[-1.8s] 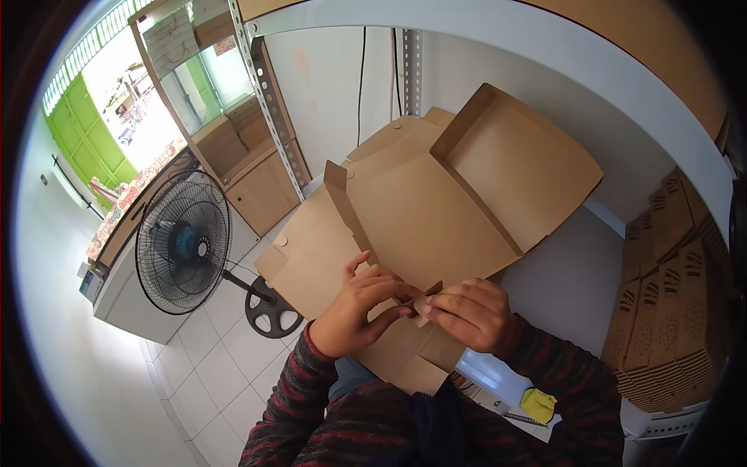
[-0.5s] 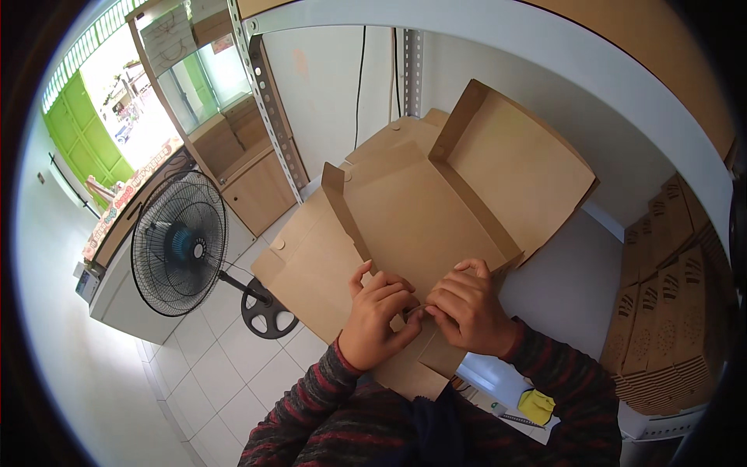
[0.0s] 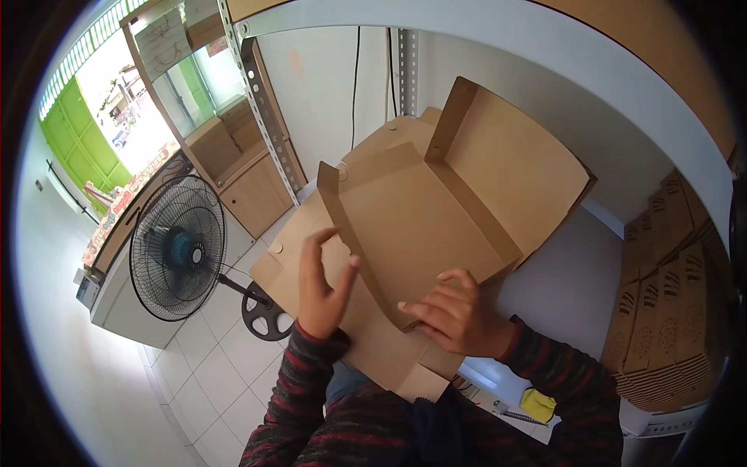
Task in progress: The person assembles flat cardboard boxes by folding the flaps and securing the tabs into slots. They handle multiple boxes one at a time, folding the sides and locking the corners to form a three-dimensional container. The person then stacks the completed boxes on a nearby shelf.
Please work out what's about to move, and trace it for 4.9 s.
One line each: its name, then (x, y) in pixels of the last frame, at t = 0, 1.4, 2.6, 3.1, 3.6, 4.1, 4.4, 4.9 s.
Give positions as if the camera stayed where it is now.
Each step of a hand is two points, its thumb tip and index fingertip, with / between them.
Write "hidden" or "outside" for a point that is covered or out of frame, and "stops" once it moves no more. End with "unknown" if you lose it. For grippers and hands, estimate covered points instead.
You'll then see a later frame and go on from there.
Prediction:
donut-print cardboard box: (444, 210) (436, 189) (408, 197) (363, 201) (368, 197) (366, 196) (361, 194) (359, 192)
left hand: (356, 257)/(339, 234) (352, 285)/(344, 253) (310, 187)/(267, 148) (392, 290)/(396, 252) (421, 270)/(428, 262) (446, 272)/(442, 260) (437, 262)/(443, 251) (439, 255)/(447, 255)
right hand: (420, 324)/(408, 308) (545, 245)/(542, 231) (465, 320)/(458, 304) (452, 272)/(460, 266) (489, 283)/(486, 261) (472, 274)/(480, 256) (462, 273)/(471, 269) (463, 277)/(466, 277)

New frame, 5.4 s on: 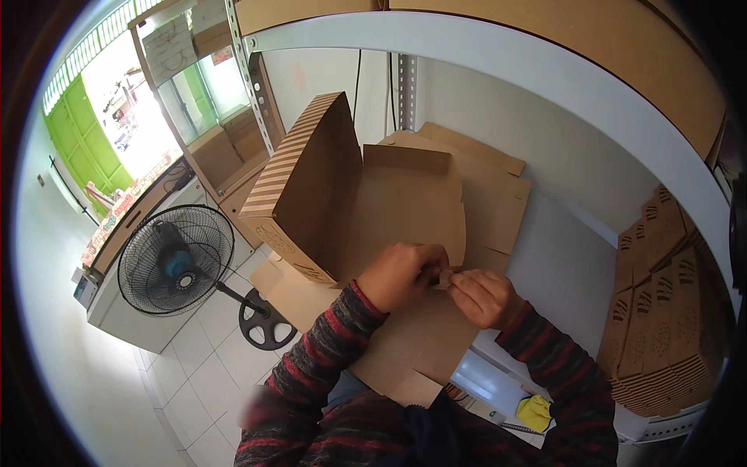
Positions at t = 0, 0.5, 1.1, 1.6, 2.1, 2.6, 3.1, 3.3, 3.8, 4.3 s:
donut-print cardboard box: (360, 203) (358, 204) (357, 204) (357, 204) (356, 204) (358, 204) (354, 203) (357, 208) (355, 209) (375, 204)
left hand: (435, 269)/(441, 268) (426, 274)/(441, 268) (429, 269)/(444, 264) (424, 270)/(443, 263) (427, 280)/(440, 273) (431, 279)/(434, 276) (429, 279)/(430, 273) (430, 280)/(431, 273) (429, 279)/(430, 271) (387, 289)/(385, 257)
right hand: (455, 288)/(458, 286) (454, 292)/(453, 284) (454, 291)/(453, 283) (453, 289)/(452, 283) (454, 282)/(455, 275) (450, 282)/(456, 283) (446, 280)/(451, 276) (444, 281)/(450, 281) (444, 283)/(446, 282) (490, 247)/(493, 248)

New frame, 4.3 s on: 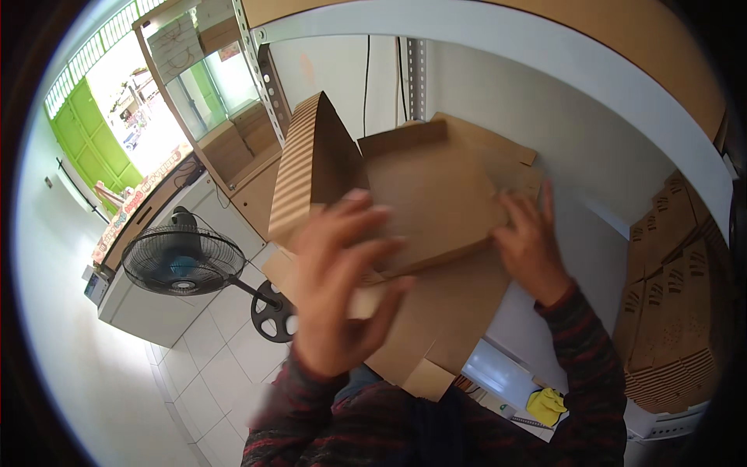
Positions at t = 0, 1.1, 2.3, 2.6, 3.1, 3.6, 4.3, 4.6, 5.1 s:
donut-print cardboard box: (385, 193) (466, 225) (426, 212) (425, 214) (429, 243) (416, 255) (406, 228) (408, 220) (390, 218)
left hand: (397, 276)/(395, 243) (360, 230)/(352, 199) (326, 204)/(332, 199) (328, 203)/(335, 201) (348, 220)/(345, 195) (311, 288)/(292, 233) (332, 275)/(308, 237) (343, 279)/(296, 249) (449, 327)/(403, 278)
right hand: (501, 235)/(504, 236) (598, 179)/(607, 155) (519, 222)/(519, 217) (521, 214)/(518, 211) (517, 236)/(513, 211) (525, 289)/(526, 218) (508, 277)/(481, 222) (491, 282)/(485, 217) (447, 303)/(473, 237)

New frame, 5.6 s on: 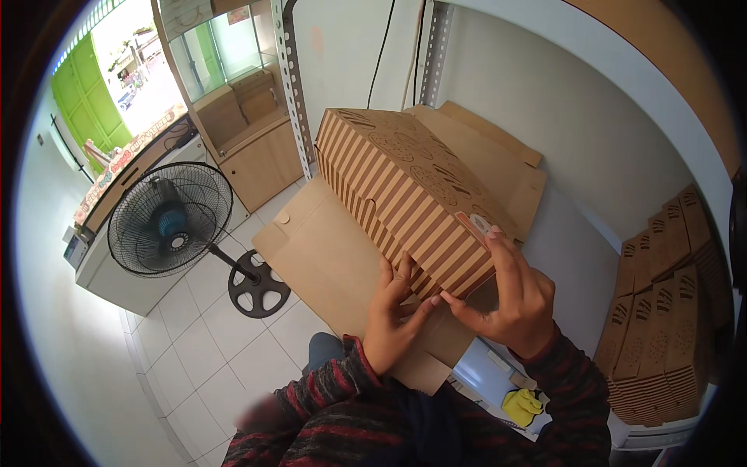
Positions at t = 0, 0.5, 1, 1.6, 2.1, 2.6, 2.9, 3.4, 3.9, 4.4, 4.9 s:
donut-print cardboard box: (409, 196) (415, 205) (417, 201) (418, 202) (423, 215) (428, 214) (429, 213) (438, 217) (440, 222) (442, 225) (447, 221)
left hand: (436, 301)/(406, 248) (436, 310)/(412, 257) (383, 282)/(350, 232) (372, 283)/(348, 238) (409, 313)/(408, 282) (409, 313)/(415, 286) (415, 320)/(427, 289) (424, 308)/(417, 281) (419, 318)/(421, 317) (421, 320)/(424, 314) (417, 296)/(386, 251)
right hand: (451, 290)/(494, 232) (446, 298)/(483, 245) (478, 275)/(493, 227) (488, 252)/(512, 182) (458, 297)/(464, 271) (460, 308)/(477, 270) (467, 311)/(491, 263) (459, 300)/(469, 263) (450, 307)/(451, 274) (446, 312)/(448, 275) (441, 309)/(442, 267)

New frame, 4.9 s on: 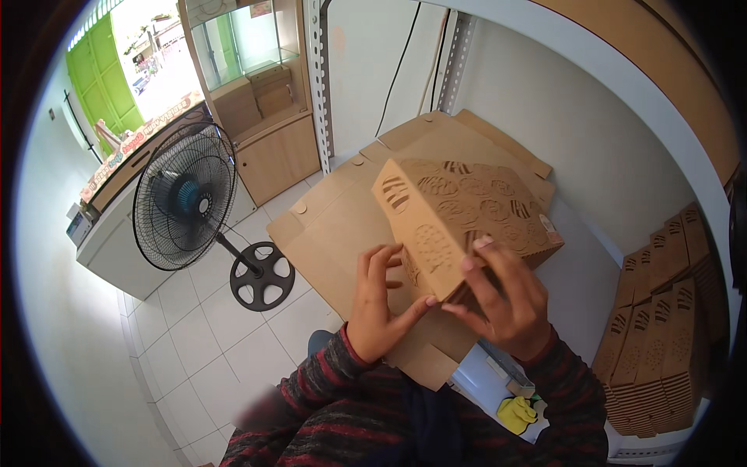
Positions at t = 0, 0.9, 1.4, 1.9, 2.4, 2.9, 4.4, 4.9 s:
donut-print cardboard box: (462, 219) (467, 204) (466, 201) (468, 208) (469, 214) (434, 213) (695, 356) (687, 358)
left hand: (428, 292)/(401, 245) (422, 285)/(431, 254) (427, 290)/(434, 262) (421, 285)/(428, 258) (380, 263)/(386, 239) (324, 247)/(339, 223) (697, 274)/(689, 294) (702, 338)/(694, 298)
right hand: (452, 303)/(458, 260) (472, 284)/(493, 229) (476, 280)/(502, 225) (466, 285)/(487, 233) (471, 275)/(462, 254) (518, 236)/(564, 185) (591, 269)/(566, 254) (566, 277)/(535, 274)

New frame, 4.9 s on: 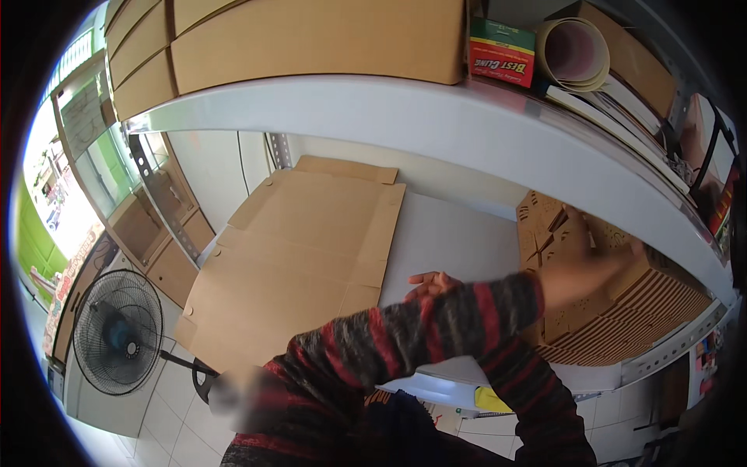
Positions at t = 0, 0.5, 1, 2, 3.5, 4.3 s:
donut-print cardboard box: (619, 286) (625, 281) (606, 285) (508, 301) stops
flat cardboard box blank: (298, 257) (298, 257) (298, 257) (281, 296) (250, 323) (265, 300)
left hand: (634, 249)/(604, 211) (638, 303)/(614, 226) (598, 347)/(594, 234) (267, 398)/(266, 367) (244, 354)/(246, 336) unknown
right hand: (444, 268)/(411, 280) (438, 277)/(407, 288) (440, 282)/(407, 288) (332, 370)/(320, 340) (365, 322)/(364, 319) (337, 410)/(328, 398)

